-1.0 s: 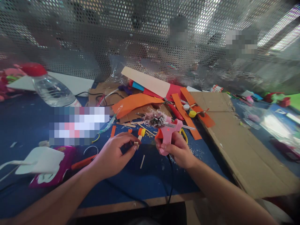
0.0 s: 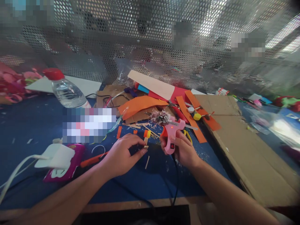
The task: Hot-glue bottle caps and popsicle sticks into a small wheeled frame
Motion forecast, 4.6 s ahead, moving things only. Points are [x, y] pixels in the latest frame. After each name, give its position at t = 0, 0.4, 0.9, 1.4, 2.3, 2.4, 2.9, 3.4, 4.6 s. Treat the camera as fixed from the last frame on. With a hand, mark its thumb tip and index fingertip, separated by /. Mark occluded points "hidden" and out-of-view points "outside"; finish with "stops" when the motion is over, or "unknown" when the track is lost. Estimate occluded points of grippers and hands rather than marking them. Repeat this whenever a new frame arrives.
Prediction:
pink hot glue gun: [172, 130] [172, 130] [172, 129] [170, 130] [175, 134] [175, 133] [175, 135] stops
popsicle stick and bottle cap frame: [146, 139] [145, 141] [147, 141] [147, 139] [146, 138] [146, 138] [143, 133] [143, 132] [142, 135]
left hand: [145, 149]/[145, 148] [145, 147]/[144, 149] [147, 148]/[145, 148] [147, 148]/[146, 149] [145, 146]/[147, 146] [144, 145]/[146, 145] [142, 142]/[146, 142] [142, 141]/[144, 142] [139, 140]/[143, 141]
right hand: [170, 136]/[165, 138] [177, 130]/[166, 137] [175, 129]/[162, 130] [166, 141]/[160, 133] [165, 137]/[164, 139] [165, 137]/[164, 139] [165, 137]/[163, 144] [162, 137]/[161, 140] [166, 144]/[163, 146]

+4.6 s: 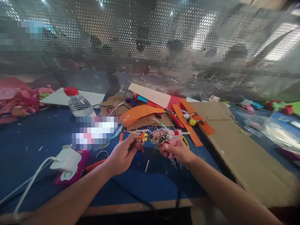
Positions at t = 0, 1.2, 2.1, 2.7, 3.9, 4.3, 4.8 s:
popsicle stick and bottle cap frame: [142, 139] [142, 135] [147, 144] stops
left hand: [140, 144]/[143, 144] [138, 140]/[142, 141] [145, 153]/[146, 150] stops
right hand: [163, 146]/[162, 149] [159, 143]/[162, 146] [153, 151]/[160, 150] [155, 147]/[158, 147] [156, 146]/[160, 150] [154, 151]/[161, 150] [154, 147]/[164, 148]

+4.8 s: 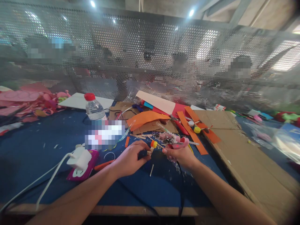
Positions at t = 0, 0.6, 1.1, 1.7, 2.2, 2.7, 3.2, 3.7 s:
pink hot glue gun: [176, 142] [174, 145] [179, 142] [169, 139] [172, 139] [172, 138] [196, 138] [213, 173]
left hand: [149, 156]/[150, 154] [149, 157]/[150, 153] [149, 157]/[150, 153] [149, 157]/[151, 155] [147, 152]/[147, 151] stops
right hand: [160, 150]/[169, 152] [160, 155]/[168, 156] [162, 147]/[169, 151] [160, 146]/[160, 142] [168, 144]/[163, 141] [168, 144]/[167, 142] [196, 140]/[195, 140] [213, 176]/[231, 161]

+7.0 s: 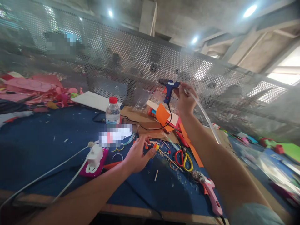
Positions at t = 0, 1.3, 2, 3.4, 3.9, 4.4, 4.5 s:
dark blue hot glue gun: [170, 88] [159, 143] [154, 136] [155, 128] [149, 99] [146, 84] [140, 98]
long translucent glue stick: [205, 114] [237, 163] [183, 134] hidden hidden hidden hidden
left hand: [154, 148]/[152, 139] [150, 140]/[149, 135] [144, 134]/[146, 135] [150, 137]/[149, 131] [157, 144]/[153, 147] [157, 146]/[158, 145] [158, 147]/[158, 146]
right hand: [181, 87]/[179, 84] [217, 158]/[208, 157] [187, 140]/[187, 138] [153, 134]/[153, 129] unknown

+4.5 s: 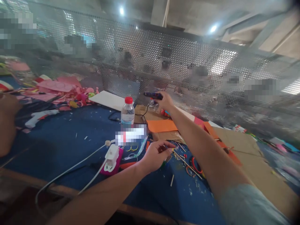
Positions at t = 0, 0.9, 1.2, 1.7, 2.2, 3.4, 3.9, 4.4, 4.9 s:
pink hot glue gun: [233, 199] [233, 199] [233, 199] [233, 199] [233, 199] [233, 199] [233, 199] [239, 202] [263, 199]
popsicle stick and bottle cap frame: [168, 159] [168, 159] [168, 159] [168, 159] [168, 159] [168, 159] [168, 159] [168, 159] [173, 153]
dark blue hot glue gun: [154, 96] [164, 118] [164, 120] [169, 112] [164, 108] [147, 112] stops
left hand: [176, 151]/[175, 149] [160, 131]/[159, 136] [162, 132]/[163, 137] [162, 132]/[163, 138] [165, 135]/[165, 136] [175, 143]/[171, 144] [176, 151]/[175, 146] [175, 148]/[173, 148] [177, 147]/[173, 149]
right hand: [155, 99]/[155, 93] [164, 120]/[164, 116] [165, 121]/[164, 119] [169, 116]/[171, 110] [162, 112]/[163, 107] [172, 144]/[168, 145] [189, 140]/[188, 142] [234, 191]/[242, 191] [251, 207]/[258, 203]

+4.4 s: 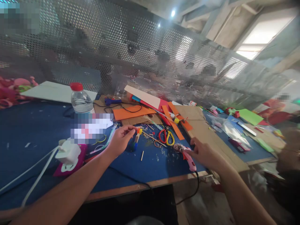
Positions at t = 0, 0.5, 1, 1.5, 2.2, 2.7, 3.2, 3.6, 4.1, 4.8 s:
pink hot glue gun: [187, 154] [198, 147] [182, 125] [166, 126] [167, 128] [164, 131] [162, 131] stops
popsicle stick and bottle cap frame: [137, 137] [138, 135] [137, 136] [141, 138] [133, 129] [138, 132] [135, 129] [135, 130] [134, 129] [133, 128]
left hand: [137, 130]/[138, 130] [138, 128]/[138, 131] [142, 148]/[139, 137] [135, 144]/[138, 139] [133, 125]/[133, 129] [138, 132]/[137, 133] [136, 132]/[136, 132] [136, 131]/[136, 132] [136, 130]/[135, 131] [134, 129]/[134, 130]
right hand: [184, 149]/[189, 147] [192, 154]/[197, 151] [173, 132]/[172, 131] [160, 130]/[160, 134] [160, 132]/[160, 138] [156, 135]/[157, 141] [151, 138]/[154, 139] [152, 138]/[153, 139] [149, 141]/[156, 142] [153, 137]/[156, 141]

